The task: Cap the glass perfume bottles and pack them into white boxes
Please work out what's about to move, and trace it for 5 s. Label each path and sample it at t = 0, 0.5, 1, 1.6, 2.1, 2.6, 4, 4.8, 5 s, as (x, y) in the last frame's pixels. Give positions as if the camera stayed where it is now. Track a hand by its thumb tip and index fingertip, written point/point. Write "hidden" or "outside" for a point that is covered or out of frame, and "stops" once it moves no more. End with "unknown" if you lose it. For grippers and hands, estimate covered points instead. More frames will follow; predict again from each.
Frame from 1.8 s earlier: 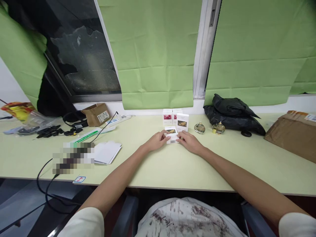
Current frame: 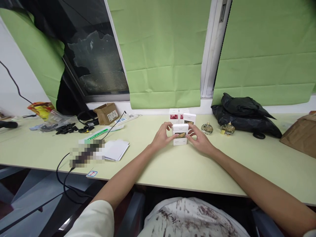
left hand: (178, 135)/(173, 126) (170, 126)/(169, 128) stops
right hand: (188, 135)/(186, 124) (191, 131)/(189, 129) stops

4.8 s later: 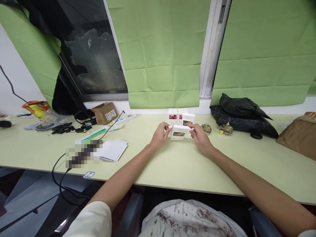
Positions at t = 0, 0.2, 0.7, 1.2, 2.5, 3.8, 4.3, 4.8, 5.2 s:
white perfume box with gold picture: (179, 133) (179, 133) (179, 129) (180, 130) (180, 135) (177, 137) (176, 135) (175, 135) (172, 133)
left hand: (170, 128)/(169, 128) (169, 128)/(170, 128) (170, 129)/(170, 125) (170, 129)/(170, 127) (169, 128)/(170, 127) (170, 130)/(173, 127) (178, 138)/(173, 127) (180, 141)/(172, 123) (176, 137)/(170, 127)
right hand: (191, 130)/(188, 128) (191, 131)/(188, 128) (191, 130)/(188, 127) (191, 130)/(188, 128) (190, 131)/(187, 128) (185, 137)/(180, 134) (185, 137)/(182, 132) (184, 138)/(182, 131) (183, 139)/(184, 126)

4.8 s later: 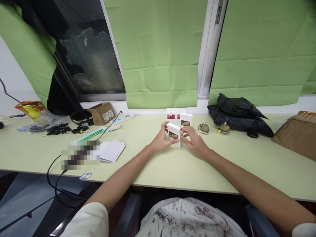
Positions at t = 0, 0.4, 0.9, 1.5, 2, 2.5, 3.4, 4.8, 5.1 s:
white perfume box with gold picture: (174, 135) (171, 133) (170, 126) stops
flat white cardboard insert sheets: (111, 152) (111, 152) (111, 152) (111, 152) (111, 152) (108, 150) (106, 151) (132, 146) (141, 139)
left hand: (179, 141)/(170, 123) (175, 137)/(169, 127) (167, 132)/(163, 123) (150, 131)/(148, 127) (135, 133)/(127, 131) (133, 131)/(124, 130) (132, 132)/(123, 133) (140, 140)/(132, 131) (146, 134)/(136, 131)
right hand: (183, 138)/(180, 131) (182, 138)/(182, 126) (186, 134)/(186, 125) (185, 137)/(183, 130) (184, 138)/(182, 131) stops

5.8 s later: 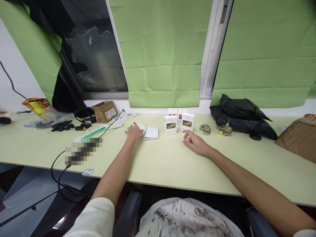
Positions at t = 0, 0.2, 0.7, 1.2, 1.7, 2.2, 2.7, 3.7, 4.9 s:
white perfume box with gold picture: (171, 125) (171, 125) (171, 125) (171, 125) (171, 125) (171, 125) (171, 125) (171, 125) (177, 130)
white folded cardboard insert: (141, 130) (141, 128) (150, 114) (177, 132) (176, 131) (176, 131) (178, 128) (180, 132) (198, 126)
left hand: (142, 130)/(135, 125) (139, 126)/(134, 118) (154, 116)/(141, 107) (175, 133)/(170, 119) (173, 129)/(174, 124) (173, 128)/(174, 125) (178, 134)/(173, 128) (184, 143)/(178, 128) (168, 133)/(173, 127)
right hand: (184, 141)/(182, 133) (184, 141)/(182, 133) (184, 139)/(182, 134) (186, 135)/(188, 140) (188, 133)/(186, 129) (185, 136)/(184, 134) (190, 132)/(189, 121) (183, 137)/(182, 135) (196, 128)/(196, 125)

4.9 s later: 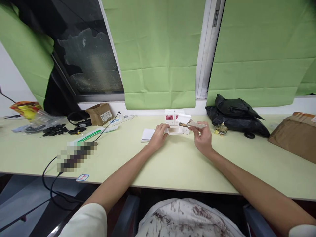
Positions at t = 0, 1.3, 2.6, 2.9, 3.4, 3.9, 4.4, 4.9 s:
white perfume box with gold picture: (174, 131) (177, 134) (177, 136) (178, 136) (180, 136) (179, 135) stops
white folded cardboard insert: (194, 126) (181, 132) (178, 133) (179, 133) (180, 134) (178, 133) stops
left hand: (165, 134)/(170, 128) (169, 136)/(174, 129) (166, 135)/(172, 129) (169, 136)/(175, 130) (171, 138)/(177, 131) (170, 136)/(175, 130) (169, 135)/(174, 129) (168, 134)/(172, 128)
right hand: (193, 129)/(193, 126) (185, 135)/(183, 134) (184, 137)/(181, 136) (184, 135)/(181, 135) (185, 134)/(183, 133) (186, 134)/(181, 134) (183, 136)/(181, 135) (183, 136)/(180, 135)

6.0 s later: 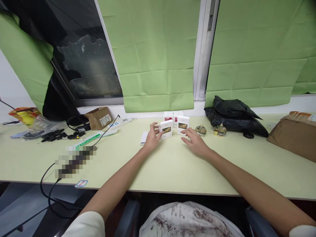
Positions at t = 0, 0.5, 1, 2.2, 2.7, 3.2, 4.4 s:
flat white cardboard insert sheets: (144, 138) (148, 137) (150, 136) (176, 133) (176, 134) (172, 132) (173, 128)
left hand: (163, 132)/(158, 124) (156, 127)/(152, 120) (152, 135)/(145, 133) (171, 135)/(165, 123) (169, 132)/(171, 131) (167, 130)/(169, 129) (165, 129)/(174, 130)
right hand: (184, 138)/(181, 134) (183, 139)/(181, 135) (183, 140)/(180, 138) (183, 136)/(183, 137) (184, 135)/(183, 132) (178, 144)/(178, 135) (183, 136)/(181, 139)

